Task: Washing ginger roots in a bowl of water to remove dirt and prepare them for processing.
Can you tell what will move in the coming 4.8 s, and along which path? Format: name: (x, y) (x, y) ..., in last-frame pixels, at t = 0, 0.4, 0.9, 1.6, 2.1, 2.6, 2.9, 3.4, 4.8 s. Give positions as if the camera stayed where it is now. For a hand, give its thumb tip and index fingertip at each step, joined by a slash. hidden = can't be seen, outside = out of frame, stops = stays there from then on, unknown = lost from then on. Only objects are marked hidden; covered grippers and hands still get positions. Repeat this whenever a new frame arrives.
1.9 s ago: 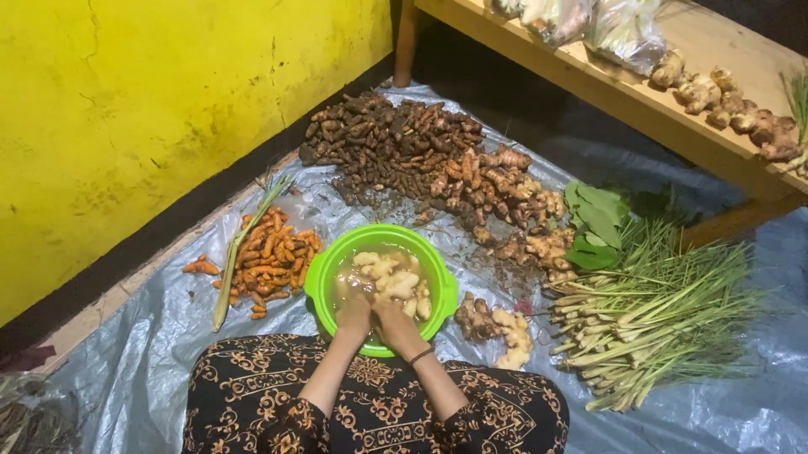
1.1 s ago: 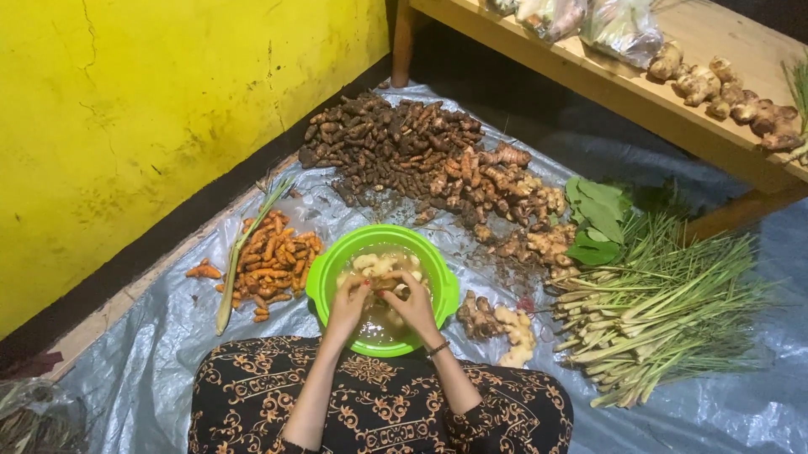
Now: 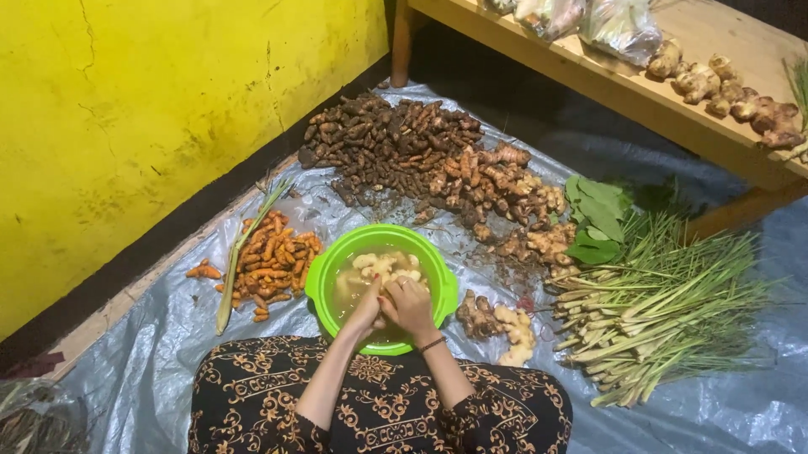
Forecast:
olive-brown washing cloth: (384, 303) (384, 304) (384, 306) (377, 286) (383, 298) (386, 301) (386, 303) (393, 295) hidden
left hand: (375, 272)/(393, 296) (370, 281)/(384, 307) (396, 314)/(389, 298) (371, 290)/(376, 299) (382, 304)/(386, 317) (385, 311)/(388, 313) (388, 308)/(379, 306) (396, 294)/(394, 307) (391, 317)/(386, 319)
right hand: (381, 295)/(386, 287) (390, 284)/(393, 307) (394, 285)/(399, 306) (390, 293)/(380, 270) (386, 300)/(377, 280) (379, 303)/(378, 295) (383, 300)/(384, 294) (404, 283)/(387, 278) (380, 298)/(378, 302)

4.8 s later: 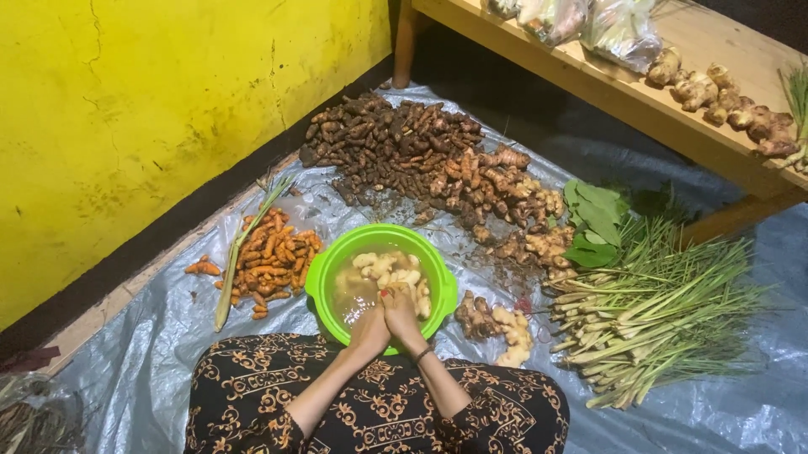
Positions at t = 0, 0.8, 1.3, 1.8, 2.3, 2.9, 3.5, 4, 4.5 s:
olive-brown washing cloth: hidden (394, 299) (410, 286) (404, 285) (394, 298) (393, 304) (393, 301) (394, 308) (408, 280)
left hand: (392, 315)/(387, 316) (399, 288)/(405, 303) (406, 287)/(402, 297) (397, 283)/(403, 292) (401, 300)/(387, 318) (401, 309)/(398, 333) (398, 314)/(395, 328) (392, 305)/(396, 320) (398, 279)/(400, 293)
right hand: (381, 295)/(379, 300) (390, 283)/(388, 283) (423, 265)/(411, 287) (413, 271)/(416, 298) (401, 286)/(393, 278) (390, 292)/(384, 291) (395, 290)/(385, 292) (390, 294)/(382, 295) (421, 266)/(419, 292)

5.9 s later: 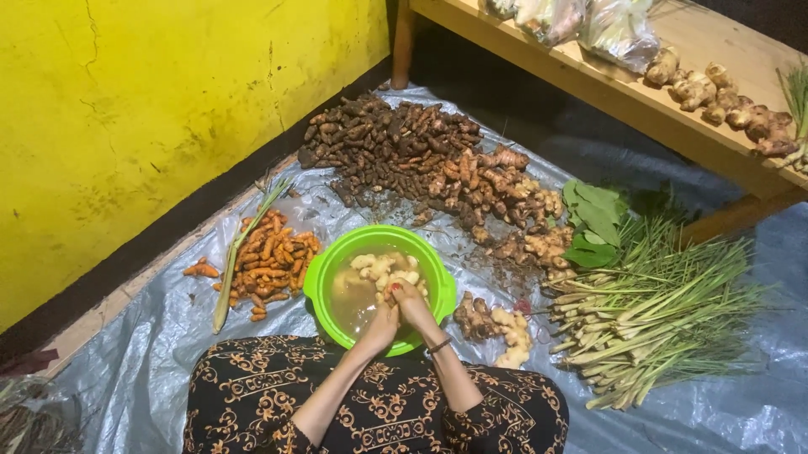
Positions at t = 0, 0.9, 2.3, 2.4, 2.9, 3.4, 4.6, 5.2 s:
left hand: (401, 306)/(398, 309) (398, 306)/(387, 298) (396, 285)/(405, 298) (404, 293)/(398, 308) (403, 307)/(393, 318) (403, 299)/(400, 308) (394, 319)/(386, 315) (379, 304)/(377, 309)
right hand: (394, 288)/(387, 291) (393, 287)/(387, 288) (415, 270)/(413, 285) (406, 269)/(407, 285) (381, 295)/(380, 305) (383, 290)/(380, 300) (386, 303)/(385, 305) (389, 301)/(391, 285)

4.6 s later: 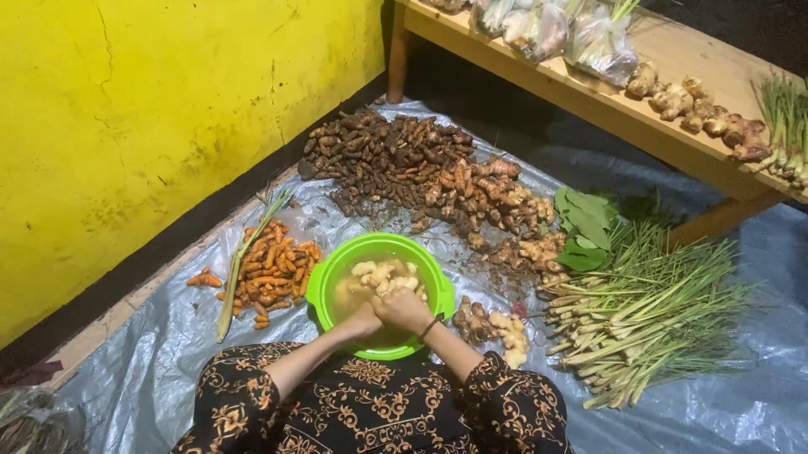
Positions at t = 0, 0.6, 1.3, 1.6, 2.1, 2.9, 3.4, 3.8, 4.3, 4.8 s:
left hand: (395, 321)/(386, 318) (380, 307)/(377, 311) (384, 288)/(378, 296) (383, 287)/(376, 296) (393, 279)/(385, 288) (370, 286)/(364, 284) (383, 296)/(375, 283) (383, 282)/(385, 278) (367, 285)/(372, 283) (399, 286)/(395, 277)
right hand: (386, 305)/(385, 307) (389, 305)/(390, 290) (379, 311)/(381, 314) (378, 311)/(382, 313) (381, 305)/(386, 311) (377, 306)/(384, 289) (397, 284)/(392, 280) (389, 281)/(393, 269) (394, 282)/(396, 278) (405, 272)/(405, 268)

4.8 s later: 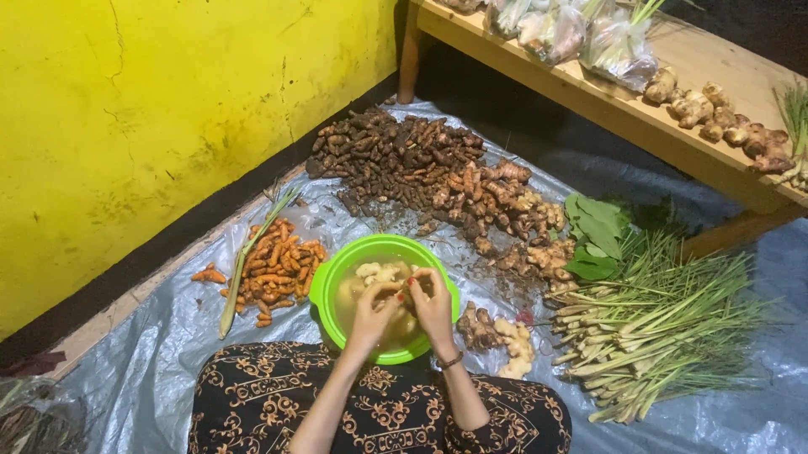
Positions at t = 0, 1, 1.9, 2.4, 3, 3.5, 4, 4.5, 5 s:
olive-brown washing cloth: (396, 295) (379, 302) (382, 305) (376, 291) (376, 307) (386, 319) (386, 319) (387, 320) (391, 310)
left hand: (402, 295)/(398, 286) (363, 297)/(365, 289) (381, 306)/(376, 296) (340, 281)/(340, 284) (339, 284)/(340, 282) (371, 292)/(367, 291) (358, 292)/(358, 299) (369, 313)/(365, 296) (356, 314)/(361, 310)
right hand: (409, 282)/(409, 277) (392, 294)/(393, 291) (398, 308)/(389, 302) (407, 297)/(401, 283) (411, 285)/(407, 280) (403, 315)/(398, 306) (406, 313)/(403, 282) (392, 328)/(415, 273) (420, 325)/(422, 326)

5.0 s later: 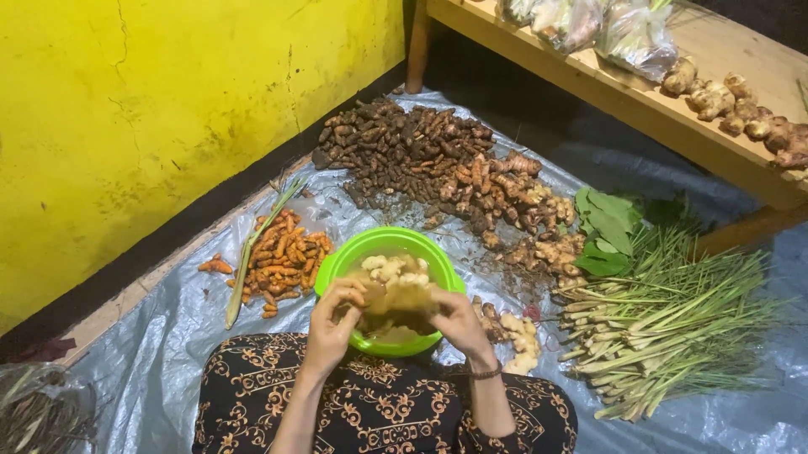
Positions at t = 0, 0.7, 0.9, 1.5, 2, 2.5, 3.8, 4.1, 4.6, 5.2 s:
olive-brown washing cloth: (396, 303) (395, 310) (394, 312) (390, 308) (391, 312) (387, 305) (440, 296) (439, 294) (432, 299) (423, 287)
left hand: (362, 306)/(366, 303) (342, 296)/(359, 291) (385, 310)/(373, 289) (375, 299)/(366, 285) (365, 314)/(376, 296) (379, 299)/(374, 292) (412, 303)/(401, 289) (406, 301)/(400, 288) (370, 291)/(353, 273) (372, 304)/(365, 287)
right hand: (425, 317)/(427, 319) (424, 303)/(401, 284) (426, 310)/(401, 282) (404, 294)/(400, 286) (409, 309)/(396, 296) (396, 301)/(392, 283) (453, 262)/(447, 267) (451, 262)/(443, 269) (441, 268)/(433, 272) (425, 271)/(422, 270)

